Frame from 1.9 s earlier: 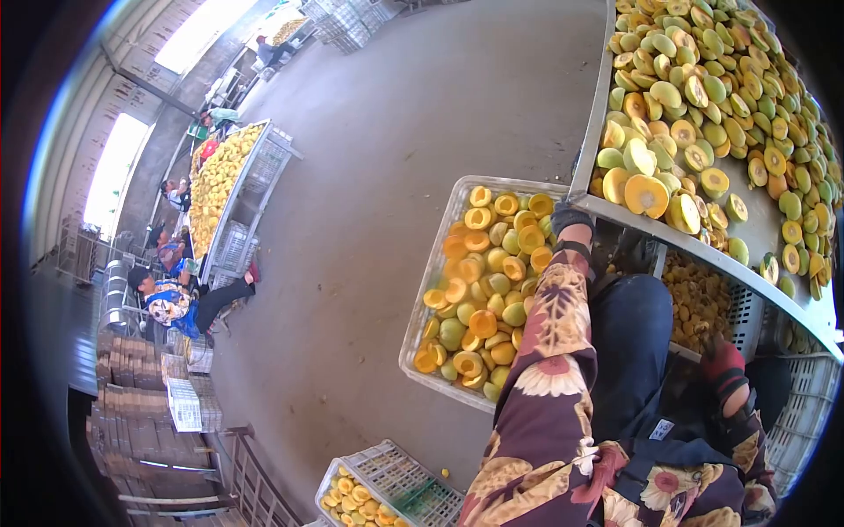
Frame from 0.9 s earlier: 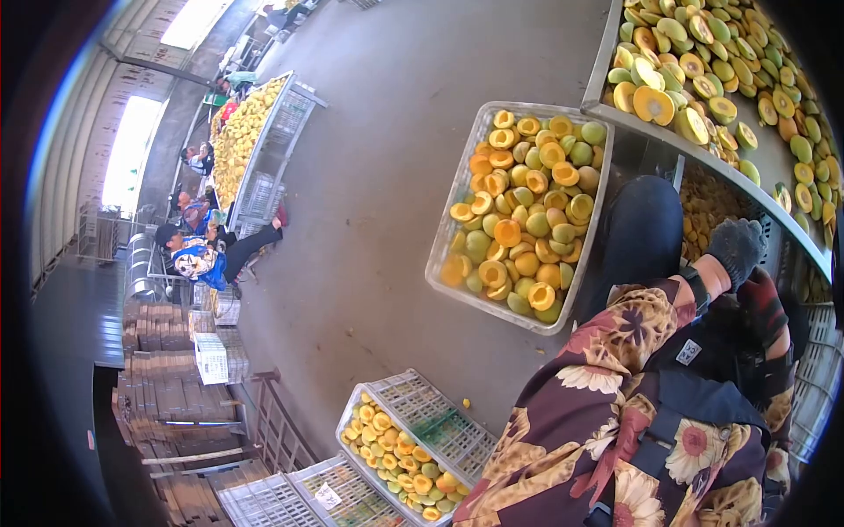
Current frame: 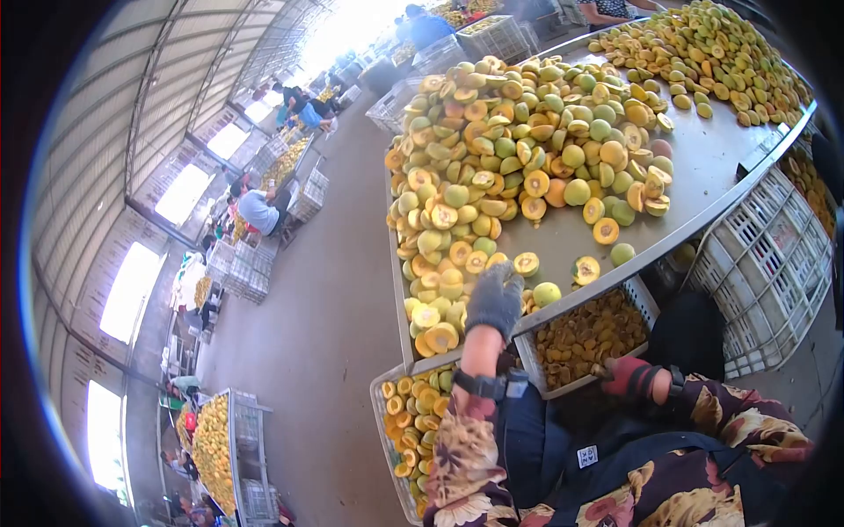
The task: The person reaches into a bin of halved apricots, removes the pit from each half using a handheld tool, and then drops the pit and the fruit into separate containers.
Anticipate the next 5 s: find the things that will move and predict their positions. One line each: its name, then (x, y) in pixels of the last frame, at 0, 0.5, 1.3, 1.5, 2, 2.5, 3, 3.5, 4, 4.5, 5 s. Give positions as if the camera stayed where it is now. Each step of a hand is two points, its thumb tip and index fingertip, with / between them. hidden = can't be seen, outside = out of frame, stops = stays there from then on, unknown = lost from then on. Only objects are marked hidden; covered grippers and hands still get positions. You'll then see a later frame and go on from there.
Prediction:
metal pitting tool: (600, 372) (602, 365) (593, 336) (581, 355) (566, 375) (564, 385) (562, 391) (573, 381) (587, 345) (601, 359) (603, 359)
yellow apricot half: (533, 208) (534, 205) (562, 329) (563, 352) (553, 366) (551, 372) (553, 373) (560, 370) (548, 376) (403, 515) (455, 480)
left hand: (517, 278)/(507, 266) (543, 207)/(521, 197) (547, 320)/(560, 311) (549, 345)/(564, 334) (529, 354)/(547, 346) (525, 363)/(553, 359) (528, 360)/(556, 359) (541, 350)/(564, 356) (523, 371)/(543, 364) (416, 508)/(409, 499) (462, 486)/(454, 479)
right hand: (603, 386)/(612, 375) (606, 379)/(613, 368) (602, 357)/(605, 338) (591, 376)/(597, 355) (576, 399)/(580, 377) (567, 407)/(568, 391) (572, 405)/(571, 415) (578, 402)/(579, 380) (601, 356)/(601, 346) (607, 368)/(605, 356) (611, 370)/(609, 354)

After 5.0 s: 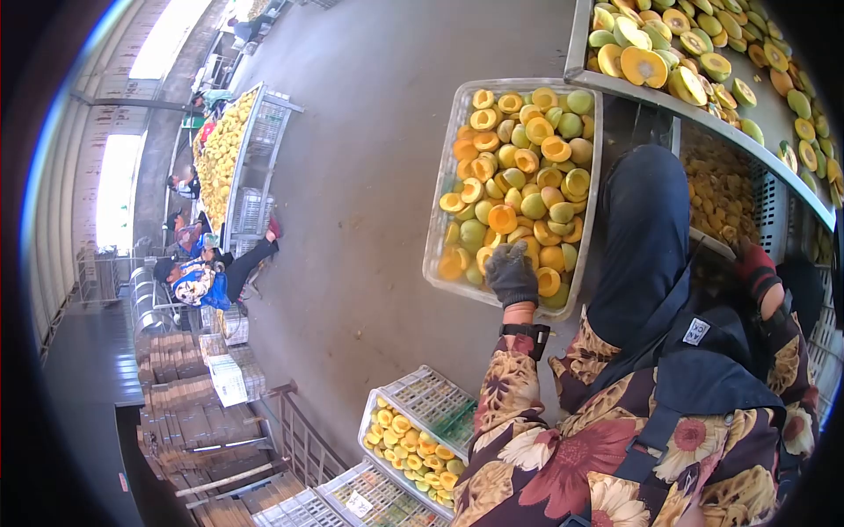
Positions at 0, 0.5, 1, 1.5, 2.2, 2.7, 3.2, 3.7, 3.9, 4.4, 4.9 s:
metal pitting tool: (737, 242) (742, 232) (758, 232) (782, 230) (774, 236) (809, 241) (834, 215) (803, 212) (793, 230) (776, 234) (767, 243)
green-skinned apricot half with a dark blemish: (787, 157) (787, 157) (787, 157) (787, 157) (787, 157) (803, 151) (815, 210) (781, 210) (775, 202) (762, 214) (763, 215)
left hand: (527, 260)/(523, 247) (528, 277)/(532, 258) (558, 270)/(556, 251) (784, 220)/(787, 200) (794, 152)/(789, 125) (805, 156)/(800, 140) (799, 196)/(798, 183) (765, 167)/(775, 185) (766, 166)/(775, 187) (756, 177)/(767, 200) (757, 175)/(767, 193)
right hand: (738, 260)/(743, 244) (744, 253)/(747, 243) (743, 249)/(744, 249) (783, 254)/(787, 244) (768, 251)/(771, 244) (803, 247)/(805, 239) (830, 223)/(819, 223) (797, 228)/(798, 218) (790, 253)/(800, 241) (770, 263)/(784, 249) (761, 267)/(769, 249)

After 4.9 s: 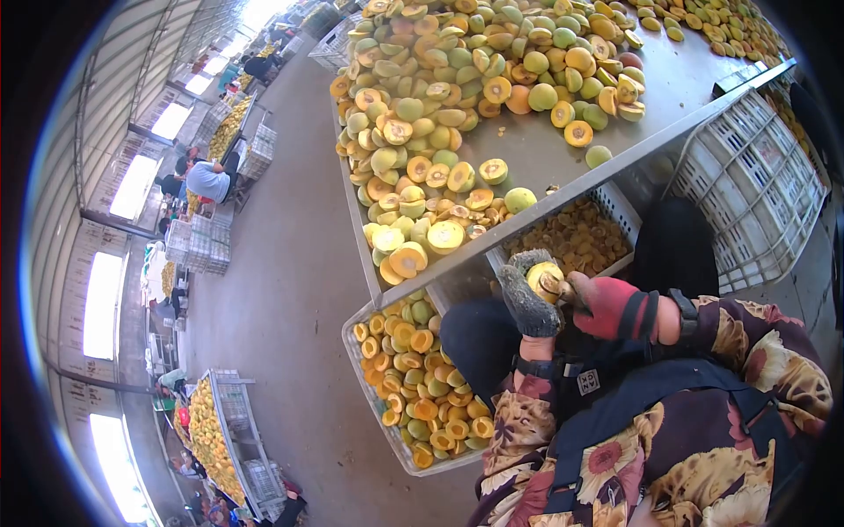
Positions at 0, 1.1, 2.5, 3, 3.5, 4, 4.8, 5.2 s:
metal pitting tool: (567, 292) (569, 292) (569, 265) (569, 246) (513, 269) (569, 256) (602, 201) (593, 235)
green-skinned apricot half with a dark blemish: (545, 281) (551, 280) (544, 287) (460, 326) (456, 343) (565, 289) (422, 397) (478, 432)
apricot pit with yellow pulp: hidden hidden (556, 263) (555, 240) (498, 256) (553, 243) (588, 193) (577, 230)
left hand: (508, 271)/(539, 257) (523, 259)/(553, 259) (539, 299)/(531, 277) (456, 365)/(443, 347) (442, 349)/(440, 330) (565, 295)/(531, 271) (441, 399)/(398, 393) (490, 438)/(466, 428)
right hand: (576, 315)/(575, 291) (578, 316)/(575, 298) (594, 265)/(591, 255) (586, 257)/(585, 245) (519, 306)/(508, 279) (579, 277)/(569, 266) (608, 220)/(600, 198) (601, 248)/(598, 235)

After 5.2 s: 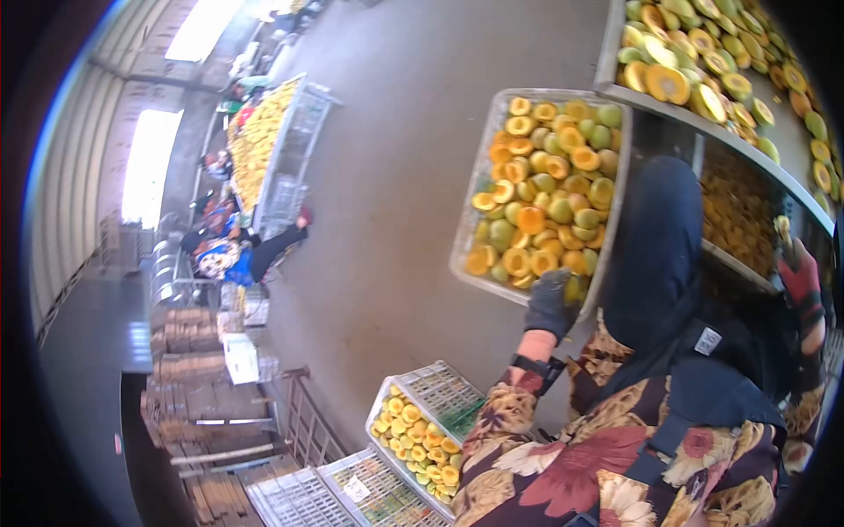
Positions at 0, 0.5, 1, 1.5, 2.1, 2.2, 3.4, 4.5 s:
metal pitting tool: (787, 244) (788, 253) (781, 258) (781, 255) (786, 246) (788, 251) hidden (768, 237)
orange-fleshed apricot half: (820, 177) (820, 177) (820, 177) (820, 177) (820, 177) (820, 177) hidden (733, 218)
apricot pit with yellow pulp: (782, 225) (784, 237) (777, 244) (778, 240) hidden hidden hidden hidden
left hand: (576, 301)/(565, 272) (498, 248)/(488, 227) (486, 238)/(482, 227) (502, 245)/(492, 239) (786, 232)/(786, 217) (786, 234)/(788, 224) (781, 220)/(783, 209) (762, 193)/(771, 196)
right hand: (784, 259)/(788, 249) (788, 271)/(792, 250) (781, 277)/(784, 263) (783, 272)/(786, 261) (789, 271)/(794, 263) (789, 275)/(793, 267) unknown

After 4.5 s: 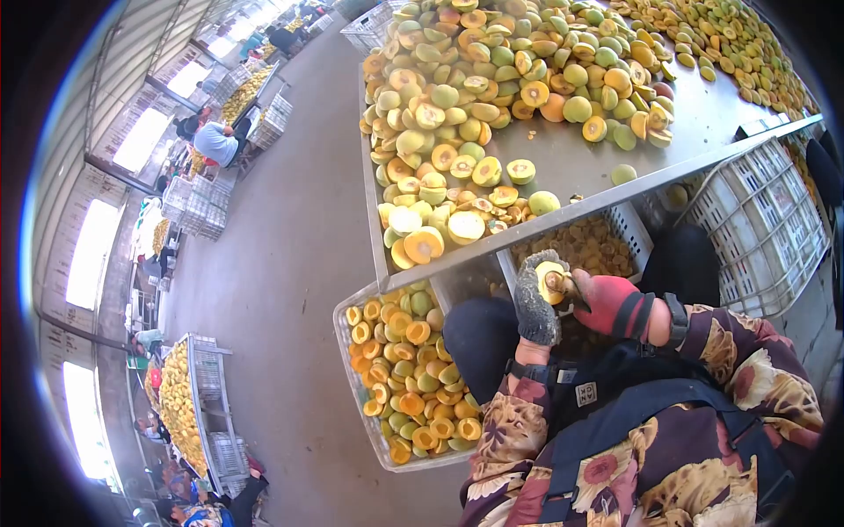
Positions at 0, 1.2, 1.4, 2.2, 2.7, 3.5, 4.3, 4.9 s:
metal pitting tool: (571, 289) (575, 301) (582, 279) (572, 291) (580, 309) (614, 283) (610, 297) (605, 303)
orange-fleshed apricot half: (550, 282) (556, 285) (538, 271) (546, 277) (537, 271) (426, 315) (477, 424) (464, 409)
left hand: (538, 268)/(552, 256) (556, 279)/(565, 276) (529, 273)/(555, 268) (519, 260)/(544, 252) (536, 278)/(547, 266) (444, 344)/(437, 328) (476, 429)/(463, 423) (477, 429)/(466, 413)
right hand: (576, 310)/(581, 286) (587, 318)/(585, 332) (598, 298)/(593, 309) (574, 315)/(576, 314) (585, 323)/(589, 325) (615, 293)/(617, 281) (613, 308)/(608, 295) (610, 313)/(607, 301)

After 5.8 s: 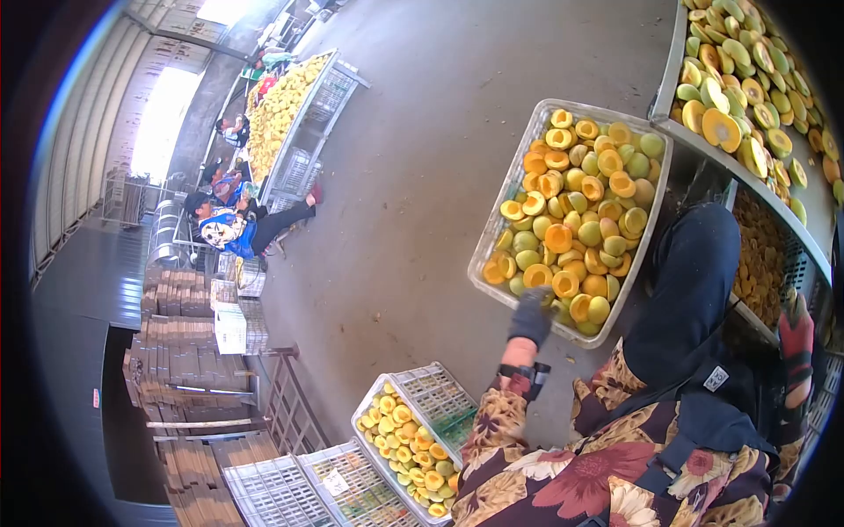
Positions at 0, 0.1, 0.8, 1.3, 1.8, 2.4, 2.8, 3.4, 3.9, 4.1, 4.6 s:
metal pitting tool: (791, 306) (789, 306) (785, 316) (781, 317) (781, 317) (785, 329) (788, 320) (796, 312) (796, 318) (812, 310) (818, 267)
yellow apricot half: hidden hidden hidden hidden hidden hidden hidden hidden (755, 87) (812, 133) (813, 244)
left hand: (552, 305)/(548, 290) (576, 314)/(572, 295) (503, 206)/(495, 215) (513, 215)/(512, 215) (510, 216)/(507, 216) (545, 194)/(540, 188) (527, 202)/(521, 193) (750, 94)/(735, 69) (764, 110)/(754, 87) unknown
right hand: (788, 314)/(797, 290) (786, 314)/(795, 291) (783, 325)/(789, 306) (779, 323)/(783, 308) (780, 321)/(784, 308) (781, 334)/(785, 324) (782, 327)/(789, 317) (788, 321)/(795, 318) (792, 329)/(798, 327) (805, 319)/(813, 313) (810, 290)/(819, 280)

